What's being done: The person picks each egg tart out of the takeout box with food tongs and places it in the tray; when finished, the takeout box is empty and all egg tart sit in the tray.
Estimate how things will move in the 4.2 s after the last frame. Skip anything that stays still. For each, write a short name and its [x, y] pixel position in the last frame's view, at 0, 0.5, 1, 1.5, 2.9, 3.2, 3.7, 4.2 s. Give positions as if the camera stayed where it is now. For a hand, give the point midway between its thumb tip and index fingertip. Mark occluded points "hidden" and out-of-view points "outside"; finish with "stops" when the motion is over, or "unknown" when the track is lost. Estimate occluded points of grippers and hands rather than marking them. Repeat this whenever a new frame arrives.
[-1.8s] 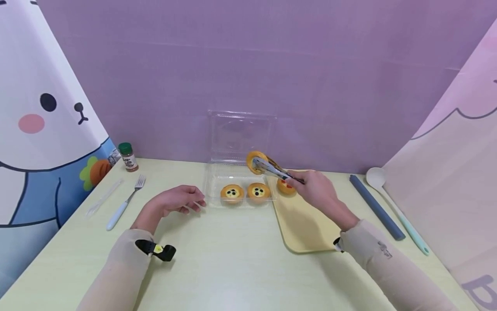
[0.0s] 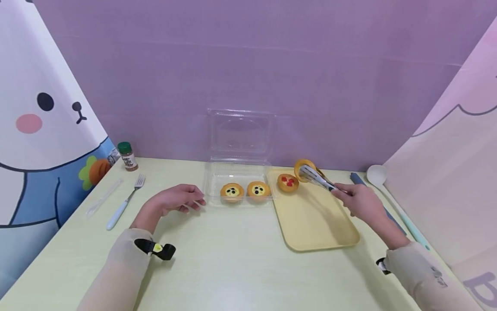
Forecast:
metal food tongs: [322, 181] [328, 186] stops
egg tart with dark berries: [305, 171] [312, 177] [312, 183] stops
right hand: [332, 188] [338, 194] [338, 198] [337, 200] [338, 197] stops

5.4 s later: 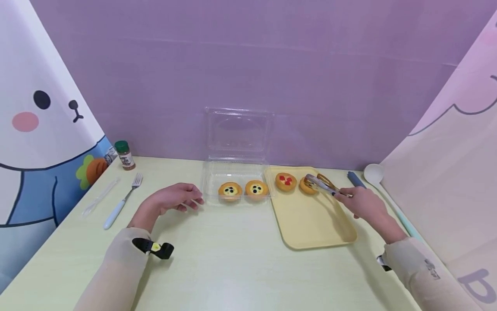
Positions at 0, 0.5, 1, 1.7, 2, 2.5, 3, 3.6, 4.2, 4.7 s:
metal food tongs: [326, 187] [325, 186] [327, 181] [300, 175] [285, 178] [266, 187] [253, 186] [248, 186] [243, 187] [241, 188]
right hand: [335, 193] [333, 193] [337, 188] [310, 181] [294, 185] [275, 192] [261, 190] [257, 189] [254, 190] [251, 193]

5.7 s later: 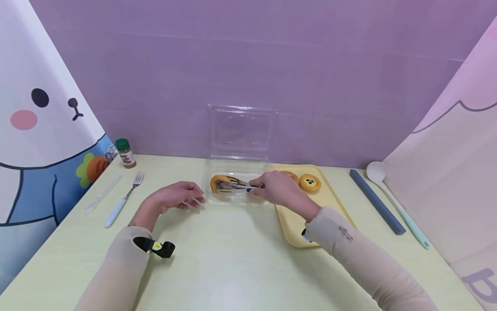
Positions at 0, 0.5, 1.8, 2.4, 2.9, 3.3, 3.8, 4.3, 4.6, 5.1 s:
metal food tongs: [238, 185] [245, 182] [302, 184] [317, 201] [314, 211] stops
egg tart with dark berries: [221, 184] [226, 178] [280, 173] [296, 191] [294, 202] stops
right hand: [248, 188] [255, 186] [312, 194] [326, 210] [325, 218] [325, 218] [328, 214] [329, 214] [328, 214] [326, 216]

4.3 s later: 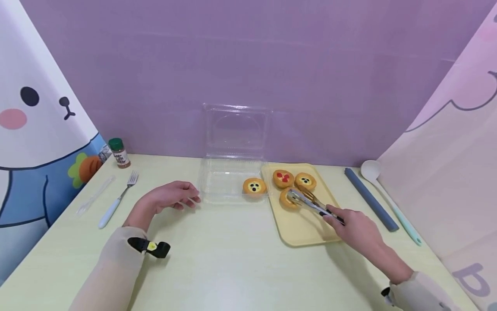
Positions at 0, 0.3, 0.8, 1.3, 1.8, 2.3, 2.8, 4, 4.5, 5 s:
metal food tongs: [314, 205] [312, 205] [311, 207] [311, 208] [311, 207] [313, 202] [309, 186] [274, 179] [272, 178] [267, 181]
right hand: [325, 212] [323, 213] [321, 215] [321, 216] [321, 215] [322, 212] [319, 193] [282, 179] [280, 178] [277, 178]

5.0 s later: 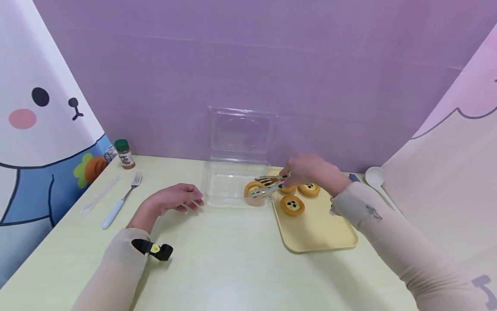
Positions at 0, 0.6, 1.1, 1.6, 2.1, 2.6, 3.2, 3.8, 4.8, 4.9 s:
metal food tongs: [270, 185] [270, 186] [270, 188] [268, 187] [269, 179] [280, 180] [307, 186] [325, 196] [336, 210] [336, 211]
egg tart with dark berries: [256, 192] [254, 193] [254, 194] [250, 188] [249, 178] [259, 174] [286, 176] [305, 184] [320, 202] [319, 203]
right hand: [280, 182] [278, 184] [277, 187] [278, 187] [280, 184] [292, 186] [317, 194] [336, 206] [350, 220] [349, 221]

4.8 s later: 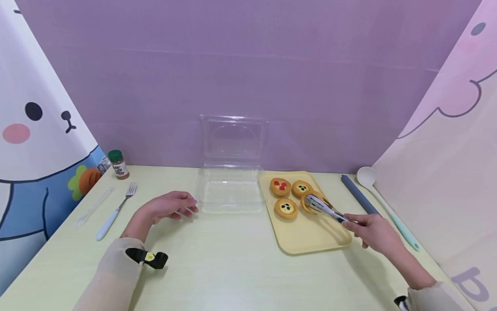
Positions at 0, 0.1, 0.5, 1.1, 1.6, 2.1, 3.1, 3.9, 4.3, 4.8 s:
metal food tongs: [328, 210] [328, 211] [327, 213] [331, 213] [335, 211] [334, 211] [333, 210] [343, 191] [348, 191] [344, 195]
right hand: [342, 219] [341, 220] [340, 222] [342, 221] [346, 219] [346, 220] [345, 218] [354, 201] [357, 199] [353, 201]

